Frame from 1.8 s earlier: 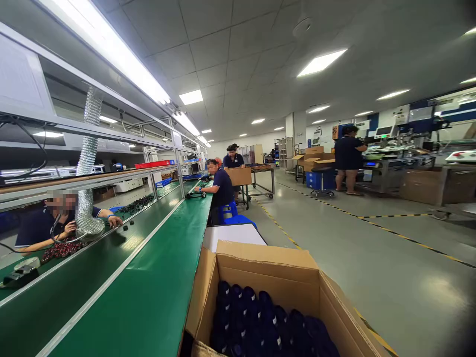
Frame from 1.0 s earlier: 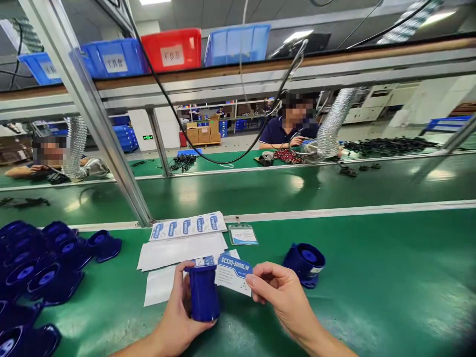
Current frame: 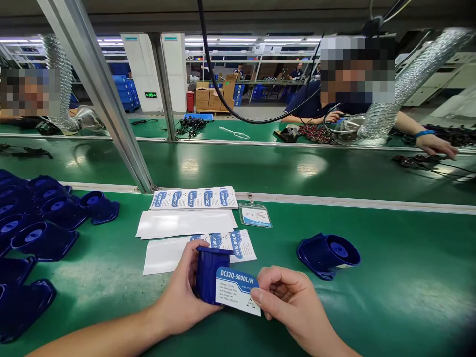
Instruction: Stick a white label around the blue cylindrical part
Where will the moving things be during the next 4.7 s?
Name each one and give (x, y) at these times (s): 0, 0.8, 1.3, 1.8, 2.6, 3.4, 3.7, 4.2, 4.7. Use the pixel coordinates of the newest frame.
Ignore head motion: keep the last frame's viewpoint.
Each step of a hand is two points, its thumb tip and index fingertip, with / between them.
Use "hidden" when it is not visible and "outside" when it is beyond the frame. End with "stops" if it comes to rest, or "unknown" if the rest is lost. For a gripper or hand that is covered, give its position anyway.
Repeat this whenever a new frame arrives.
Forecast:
blue cylindrical plastic part: (213, 276) (212, 276) (211, 276) (212, 276) (212, 276) (214, 276) (215, 277) (221, 290) (221, 291)
white and blue label sticker: (238, 291) (237, 291) (236, 291) (236, 290) (235, 288) (233, 286) (233, 287) (240, 307) (238, 300)
left hand: (234, 306)/(209, 249) (232, 306)/(210, 249) (233, 306)/(210, 248) (232, 306)/(210, 248) (232, 306)/(210, 249) (236, 306)/(207, 249) (239, 308)/(204, 248) (233, 306)/(213, 261) (240, 323)/(213, 262)
right hand: (249, 288)/(259, 300) (247, 291)/(259, 301) (247, 291)/(258, 300) (246, 292)/(257, 299) (244, 291)/(257, 297) (241, 286)/(252, 293) (239, 283)/(250, 290) (228, 298)/(227, 256) (221, 326)/(228, 262)

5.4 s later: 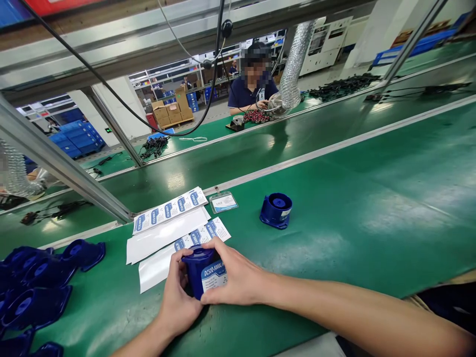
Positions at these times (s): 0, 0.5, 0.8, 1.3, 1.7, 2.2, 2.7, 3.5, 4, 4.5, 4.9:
blue cylindrical plastic part: (201, 273) (202, 274) (201, 273) (197, 271) (190, 272) (193, 275) (192, 276) (197, 272) (194, 273) (194, 282) (195, 281)
white and blue label sticker: (214, 278) (215, 281) (213, 276) (205, 274) (191, 284) (192, 289) (185, 291) (191, 282) (191, 279) (193, 289) (193, 289)
left hand: (214, 292)/(191, 256) (212, 285)/(189, 256) (218, 292)/(189, 255) (185, 285)/(177, 240) (169, 258)/(176, 238) (172, 265)/(175, 243) (172, 260)/(180, 240) (183, 264)/(184, 244) (205, 279)/(173, 244) (217, 307)/(169, 252) (219, 305)/(171, 251)
right hand: (206, 305)/(203, 250) (202, 282)/(204, 253) (204, 303)/(201, 250) (207, 299)/(198, 242) (203, 288)/(193, 246) (200, 283)/(188, 253) (200, 297)/(191, 243) (201, 293)/(189, 250) (203, 297)/(191, 247) (212, 320)/(194, 247) (213, 324)/(193, 247)

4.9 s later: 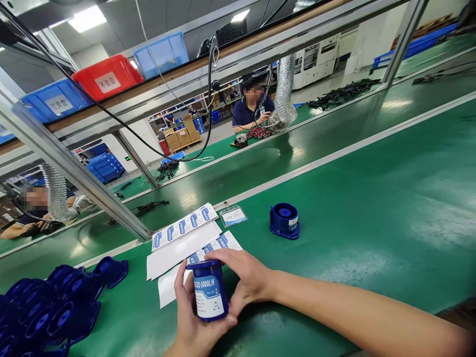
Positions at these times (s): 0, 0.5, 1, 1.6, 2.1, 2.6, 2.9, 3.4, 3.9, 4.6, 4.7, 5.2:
blue cylindrical plastic part: (209, 290) (207, 292) (209, 286) (211, 277) (203, 279) (202, 277) (209, 281) (208, 285) (204, 282) (204, 275) (209, 277) (209, 283)
white and blue label sticker: (208, 297) (206, 298) (208, 297) (208, 282) (204, 285) (201, 282) (210, 286) (209, 293) (206, 289) (203, 280) (207, 283) (206, 289)
left hand: (231, 309)/(186, 262) (186, 270)/(191, 249) (197, 276)/(188, 255) (223, 311)/(191, 251) (220, 295)/(192, 260) (216, 297)/(191, 258) (225, 297)/(199, 260) (222, 299)/(197, 264) (223, 304)/(192, 263) (215, 296)/(190, 253) (218, 304)/(192, 252) (194, 273)/(197, 256)
right hand: (230, 334)/(206, 257) (223, 335)/(206, 260) (215, 314)/(202, 262) (226, 314)/(208, 245) (219, 284)/(207, 264) (226, 303)/(216, 295) (221, 305)/(207, 283) (218, 290)/(205, 281) (218, 293)/(212, 271) (219, 303)/(209, 264) (220, 306)/(210, 245) (220, 301)/(202, 254)

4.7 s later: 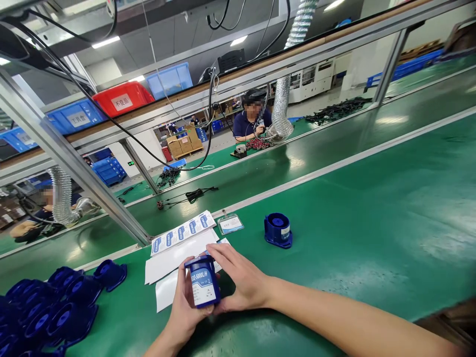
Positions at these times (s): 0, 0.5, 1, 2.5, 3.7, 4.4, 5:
blue cylindrical plastic part: (204, 282) (204, 288) (205, 282) (207, 284) (200, 276) (207, 294) (227, 273)
white and blue label sticker: (202, 287) (201, 294) (201, 287) (209, 291) (203, 281) (212, 294) hidden
left hand: (211, 306)/(189, 258) (190, 277)/(194, 262) (209, 300)/(191, 258) (220, 298)/(197, 262) (213, 287)/(187, 259) (221, 321)/(203, 269) (206, 280)/(203, 260)
right hand: (214, 310)/(206, 250) (214, 306)/(199, 260) (216, 302)/(203, 255) (214, 291)/(199, 277) (217, 305)/(208, 269) (216, 313)/(206, 308) (226, 280)/(208, 256)

